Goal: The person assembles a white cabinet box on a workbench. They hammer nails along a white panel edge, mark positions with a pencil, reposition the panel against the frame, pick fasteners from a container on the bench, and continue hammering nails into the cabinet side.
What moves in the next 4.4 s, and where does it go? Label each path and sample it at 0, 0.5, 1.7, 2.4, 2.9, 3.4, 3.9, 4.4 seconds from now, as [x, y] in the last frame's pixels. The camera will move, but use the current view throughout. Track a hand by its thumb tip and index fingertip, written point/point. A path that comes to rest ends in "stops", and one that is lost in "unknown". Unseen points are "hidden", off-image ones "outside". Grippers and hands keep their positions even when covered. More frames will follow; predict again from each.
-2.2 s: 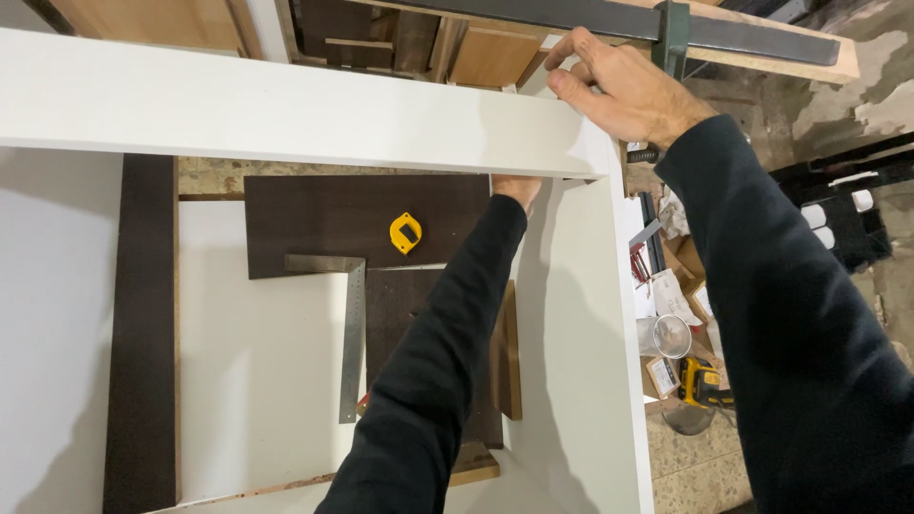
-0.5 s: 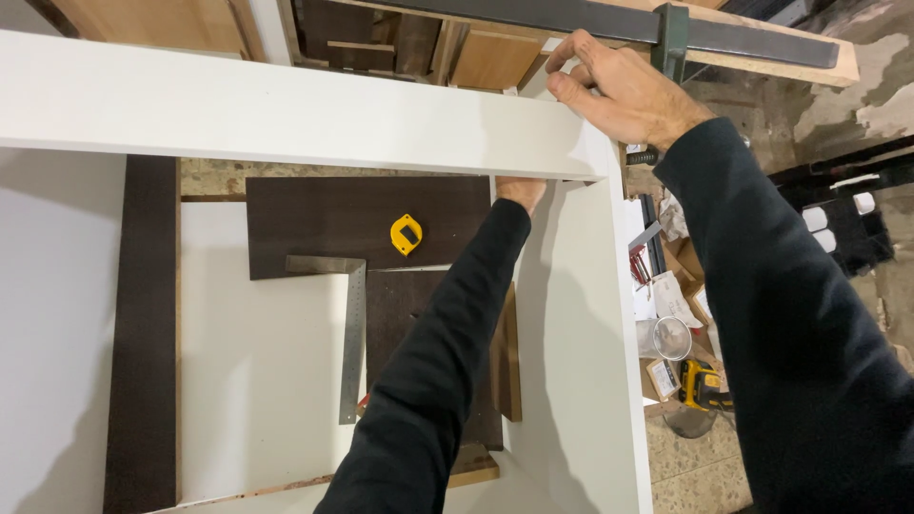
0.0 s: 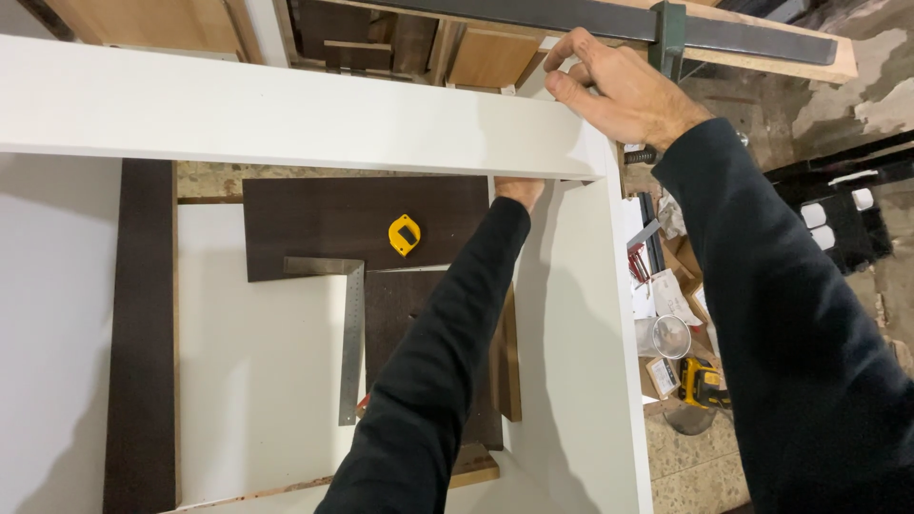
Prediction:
black pencil with green end: hidden hidden hidden hidden hidden hidden [465, 236] outside
left hand: [538, 157]/[532, 151] [542, 152]/[535, 141] [537, 164]/[525, 151] [528, 164]/[525, 159] [533, 166]/[523, 159] [528, 163]/[520, 152] [462, 267]/[446, 252] outside
right hand: [551, 81]/[556, 61] [550, 80]/[557, 59] [608, 196]/[605, 175] [587, 201]/[592, 187] [589, 199]/[592, 190] [577, 200]/[585, 190] [585, 215]/[598, 208] [570, 241]/[588, 236]

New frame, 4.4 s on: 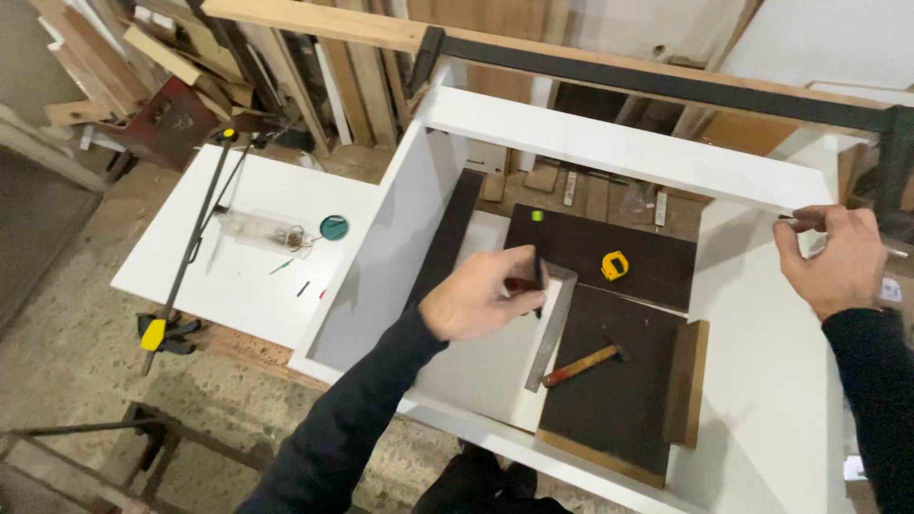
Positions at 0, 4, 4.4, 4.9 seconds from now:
black pencil with green end: [538, 264] [389, 60] [473, 51] [573, 134]
left hand: [541, 298]/[542, 282] outside outside [675, 70]/[685, 69]
right hand: [784, 230]/[801, 231] [403, 64]/[409, 66] [476, 52]/[482, 54] [582, 139]/[586, 142]

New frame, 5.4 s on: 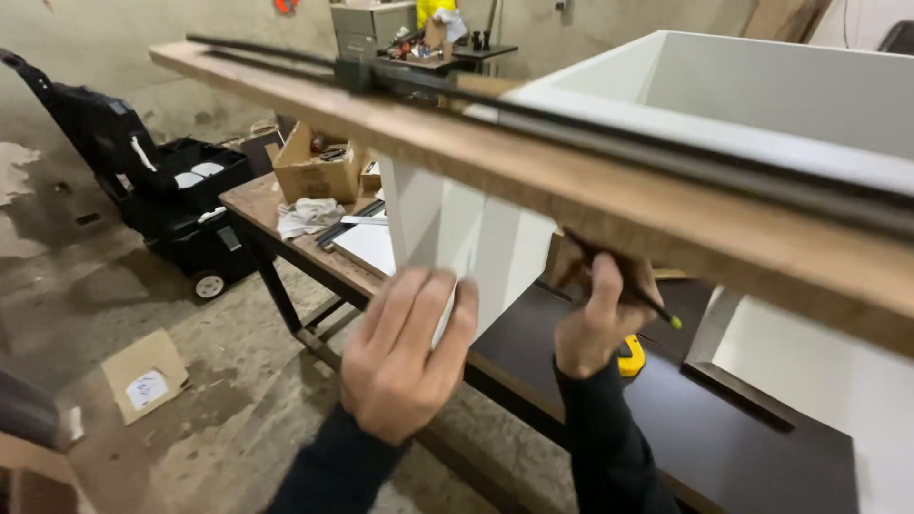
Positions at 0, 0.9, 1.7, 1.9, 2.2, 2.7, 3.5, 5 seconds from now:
black pencil with green end: [623, 278] [603, 198] [602, 173] [604, 172] [594, 165] [587, 162] stops
left hand: [458, 307]/[463, 282] [476, 235]/[482, 223] [523, 162]/[503, 153] [524, 130]/[511, 113] [517, 139]/[512, 112] [515, 135]/[504, 119] stops
right hand: [600, 256]/[596, 248] [574, 195]/[563, 185] [589, 169]/[572, 162] [602, 164]/[573, 164] [574, 162]/[558, 157] [567, 163]/[550, 150] [574, 159]/[555, 147] [574, 162]/[560, 140]

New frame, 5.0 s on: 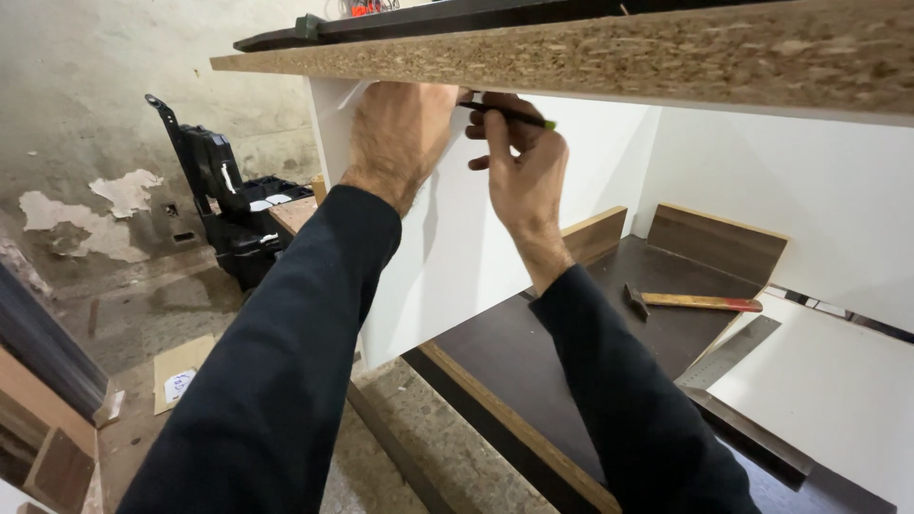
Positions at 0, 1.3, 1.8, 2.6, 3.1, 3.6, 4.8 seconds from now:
black pencil with green end: [507, 113] hidden hidden outside [836, 138] [840, 177] [858, 196]
long steel bar clamp with green jaw: [486, 14] [486, 14] [486, 14] [486, 14] [434, 184] [424, 193] [429, 195]
narrow white cabinet rail: hidden outside outside outside [741, 23] [752, 87] [758, 165]
left hand: [441, 91]/[438, 87] [451, 399]/[459, 369] [152, 115]/[164, 69] [359, 20]/[386, 3] [399, 104]/[389, 104] [401, 109]/[388, 113] [404, 112]/[417, 113]

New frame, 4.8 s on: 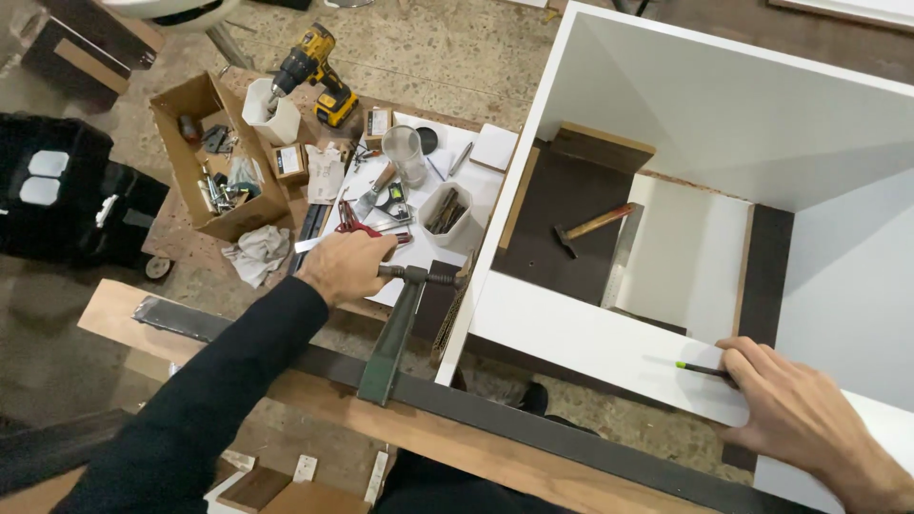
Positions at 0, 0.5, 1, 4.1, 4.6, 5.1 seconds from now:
black pencil with green end: [711, 371] [708, 364] [755, 385] outside [73, 384] [111, 284]
long steel bar clamp with green jaw: [528, 428] [522, 424] [537, 406] outside outside outside
narrow white cabinet rail: [678, 371] [650, 400] [639, 398] stops
left hand: [379, 268]/[383, 250] [394, 289]/[385, 260] [392, 324]/[391, 289] unknown
right hand: [726, 430]/[740, 377] [694, 426]/[717, 372] [731, 436]/[761, 414] outside [90, 405]/[94, 380] [120, 303]/[142, 280]

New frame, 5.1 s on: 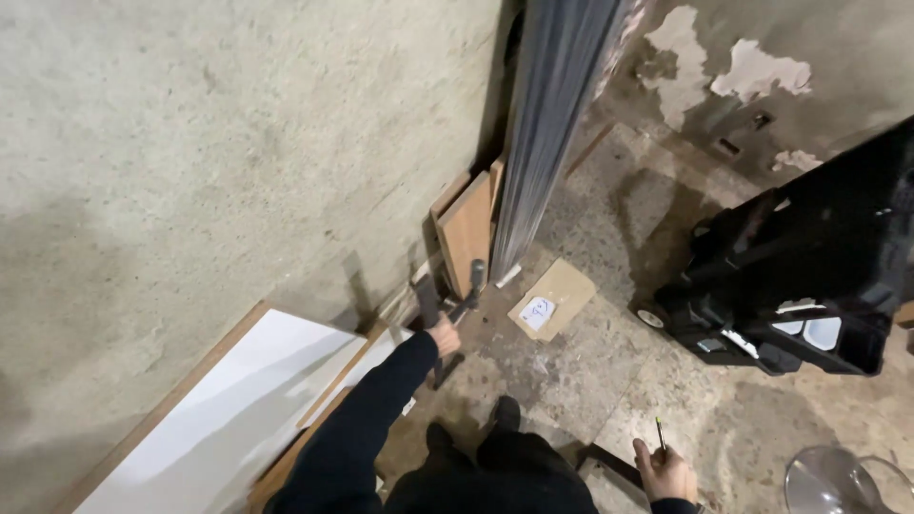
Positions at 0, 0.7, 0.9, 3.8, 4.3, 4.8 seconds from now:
black pencil with green end: [661, 440] [461, 281] [425, 255] hidden hidden hidden
long steel bar clamp with green jaw: [433, 326] [372, 331] [356, 322] hidden hidden hidden
left hand: [454, 343]/[445, 341] [390, 324]/[385, 319] [378, 325]/[370, 311] unknown
right hand: [636, 444]/[655, 469] [465, 287]/[467, 279] [424, 270]/[424, 264] outside outside outside

